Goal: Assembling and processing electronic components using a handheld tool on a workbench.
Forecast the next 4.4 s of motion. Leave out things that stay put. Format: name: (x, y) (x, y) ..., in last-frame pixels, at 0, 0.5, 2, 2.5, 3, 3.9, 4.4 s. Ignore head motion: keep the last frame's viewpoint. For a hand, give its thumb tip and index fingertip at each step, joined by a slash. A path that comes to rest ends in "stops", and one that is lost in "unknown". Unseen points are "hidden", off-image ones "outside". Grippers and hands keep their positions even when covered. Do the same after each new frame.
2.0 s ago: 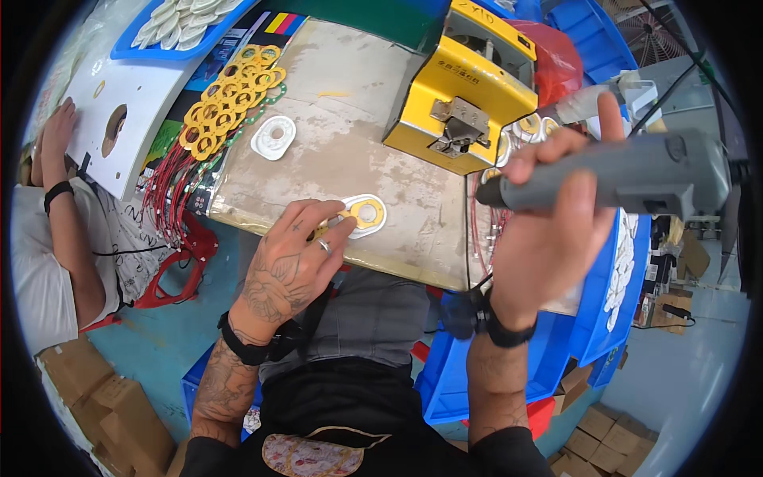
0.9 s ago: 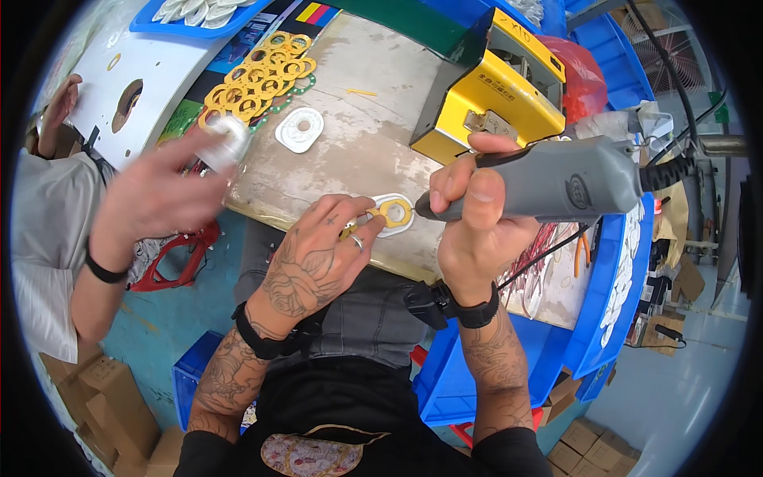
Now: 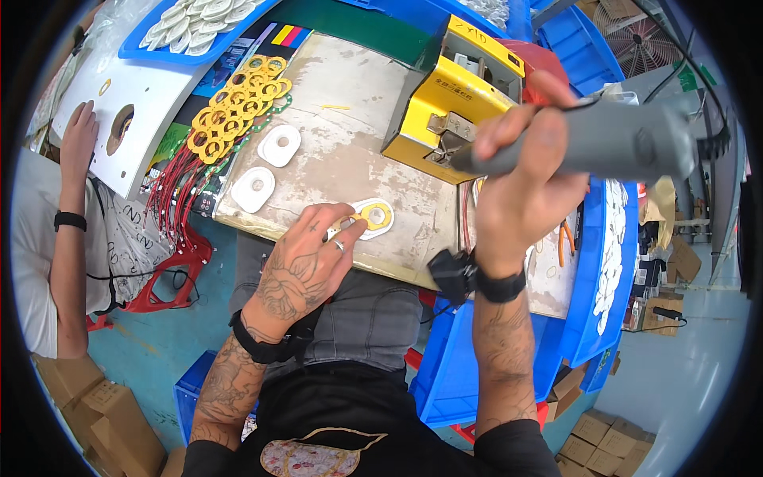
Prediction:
grey electric screwdriver: (584, 143) (553, 114) hidden hidden (430, 136) (574, 179) (573, 257)
white housing with yellow ring: (373, 217) (377, 219) (388, 201) (524, 194) (607, 194) hidden hidden
white plastic housing: (253, 188) (253, 188) (253, 188) (253, 188) (253, 188) (355, 216) (358, 219)
yellow ring: hidden hidden hidden hidden (308, 241) (350, 241) (296, 207)
left hand: (346, 244)/(363, 223) (349, 246)/(365, 225) (376, 242)/(374, 223) (386, 284)/(386, 263) (305, 262)/(301, 232) (340, 255)/(354, 221) (292, 238)/(294, 215)
right hand: (529, 115)/(508, 93) (512, 96)/(503, 88) (517, 257)/(549, 230) (436, 261)/(437, 234) (614, 198)/(613, 188) (500, 170)/(573, 137) (506, 239)/(562, 202)

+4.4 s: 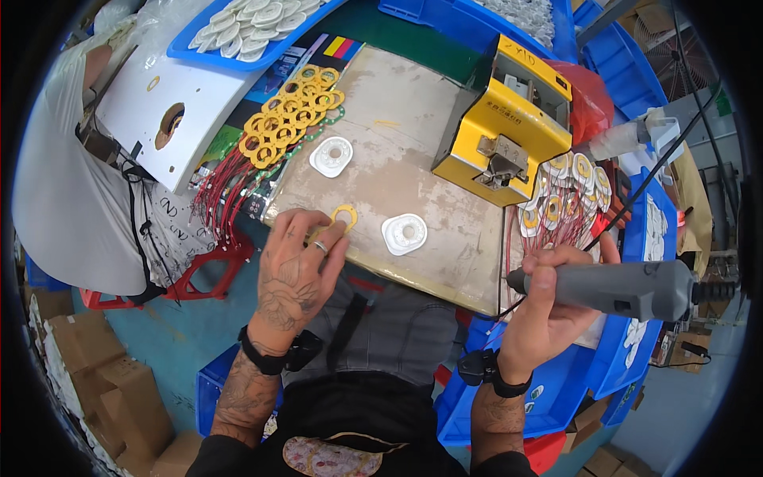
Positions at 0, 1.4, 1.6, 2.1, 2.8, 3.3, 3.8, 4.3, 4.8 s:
grey electric screwdriver: (608, 287) (613, 301) (613, 301) (619, 263) (588, 167) (534, 196) (514, 180) (605, 143) (543, 208)
yellow ring: (345, 217) (411, 232) (410, 232) (410, 233) (410, 232) (410, 232) (409, 231) (420, 231) (419, 233)
left hand: (338, 247)/(342, 225) (380, 260)/(398, 241) (378, 260)/(396, 241) (377, 257)/(394, 242) (378, 259)/(392, 241) (377, 264)/(396, 242) (379, 260)/(395, 243) (392, 258)/(407, 242) (387, 265)/(406, 244)
right hand: (545, 266)/(602, 231) (518, 272)/(599, 224) (516, 274)/(599, 225) (563, 247)/(620, 187) (547, 143)/(538, 115) (453, 190)/(467, 156) (445, 182)/(455, 161) (562, 118)/(562, 108) (466, 203)/(471, 161)

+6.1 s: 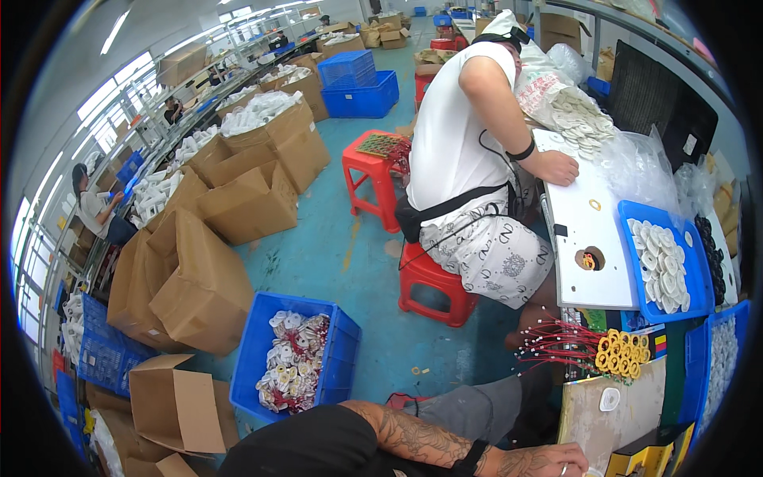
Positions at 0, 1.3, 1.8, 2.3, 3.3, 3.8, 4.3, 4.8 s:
white plastic housing: (610, 399) (610, 399) (610, 399) (610, 399) (610, 399) (582, 467) stops
yellow ring: hidden (583, 433) hidden hidden (588, 442) (586, 468) stops
left hand: outside (576, 438)/(592, 426) (595, 413)/(607, 406) (576, 469)/(598, 459) (575, 444)/(595, 437) (571, 469)/(596, 462) (570, 468)/(582, 467) (560, 466)/(576, 468)

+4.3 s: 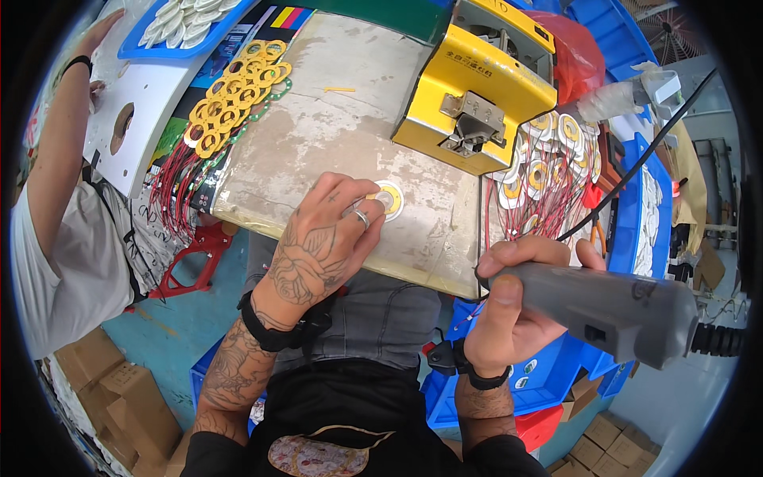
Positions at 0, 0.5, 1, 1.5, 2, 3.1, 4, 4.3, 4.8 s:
grey electric screwdriver: (596, 308) (614, 249) (621, 97) (585, 132) (512, 146) (585, 106) (475, 157) (442, 135) (520, 147)
white plastic housing: (384, 200) (382, 201) (383, 201) (381, 202) (380, 201) (377, 203) (364, 203) (358, 207) (377, 206)
yellow ring: (387, 199) (386, 200) (386, 200) (382, 201) (382, 200) (378, 203) (368, 204) (373, 205) (381, 206)
left hand: (372, 222)/(377, 208) (361, 234)/(378, 212) (364, 234)/(379, 208) (366, 230)/(382, 208) (367, 232)/(384, 207) (366, 230)/(374, 214) (365, 236)/(372, 218) (363, 232)/(371, 215) (368, 228)/(370, 212)
right hand: (503, 279)/(584, 229) (541, 255)/(607, 173) (589, 62)/(565, 37) (521, 100)/(504, 75) (431, 142)/(435, 118) (532, 80)/(518, 66) (375, 160)/(394, 137) (356, 158)/(374, 136) (415, 168)/(458, 110)

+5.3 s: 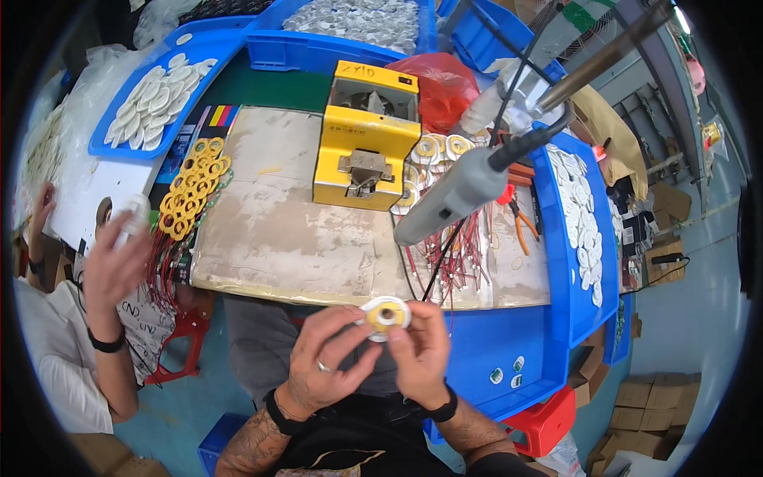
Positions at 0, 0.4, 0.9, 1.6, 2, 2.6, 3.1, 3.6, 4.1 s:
white plastic housing: (385, 317) (490, 152) (481, 158) (487, 157) (487, 157) (487, 157) (487, 157) (487, 157) hidden
yellow ring: (385, 315) (492, 152) (481, 157) (487, 156) (487, 156) (487, 156) (487, 156) (487, 156) hidden
white housing with yellow ring: hidden (461, 241) (461, 241) (461, 241) (461, 241) (461, 241) (464, 245) (501, 245) (488, 149)
left hand: (366, 347)/(361, 322) (316, 309)/(312, 279) (308, 304)/(307, 276) (385, 281)/(395, 257) (405, 267)/(413, 248) (402, 270)/(411, 250) stops
right hand: (397, 327)/(405, 302) (490, 152)/(495, 147) (477, 148)/(483, 157) (490, 174)/(501, 180) (483, 212)/(488, 209) (458, 248)/(460, 233) (451, 246)/(459, 237) (497, 242)/(498, 234) (485, 141)/(488, 135)

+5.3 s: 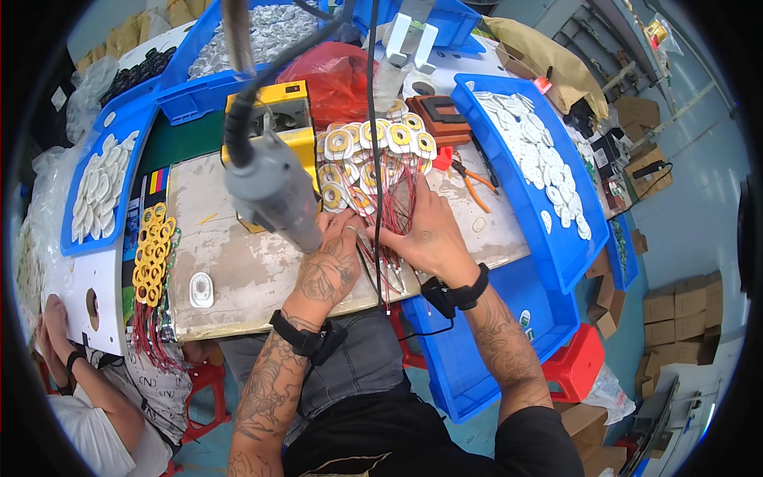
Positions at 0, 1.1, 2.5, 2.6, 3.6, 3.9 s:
bunch of red-wired white and yellow assemblies: (376, 173) (377, 169) (454, 183) (485, 184) (468, 211) (454, 221)
left hand: (347, 245)/(357, 219) (345, 240)/(360, 216) (363, 236)/(380, 230) (357, 236)/(372, 231) (460, 178)/(452, 140) (437, 141)/(432, 142)
right hand: (374, 233)/(426, 175) (383, 219)/(420, 165) (487, 153)/(486, 151) (513, 153)/(515, 153) (459, 171)/(468, 173) (486, 138)/(479, 122)

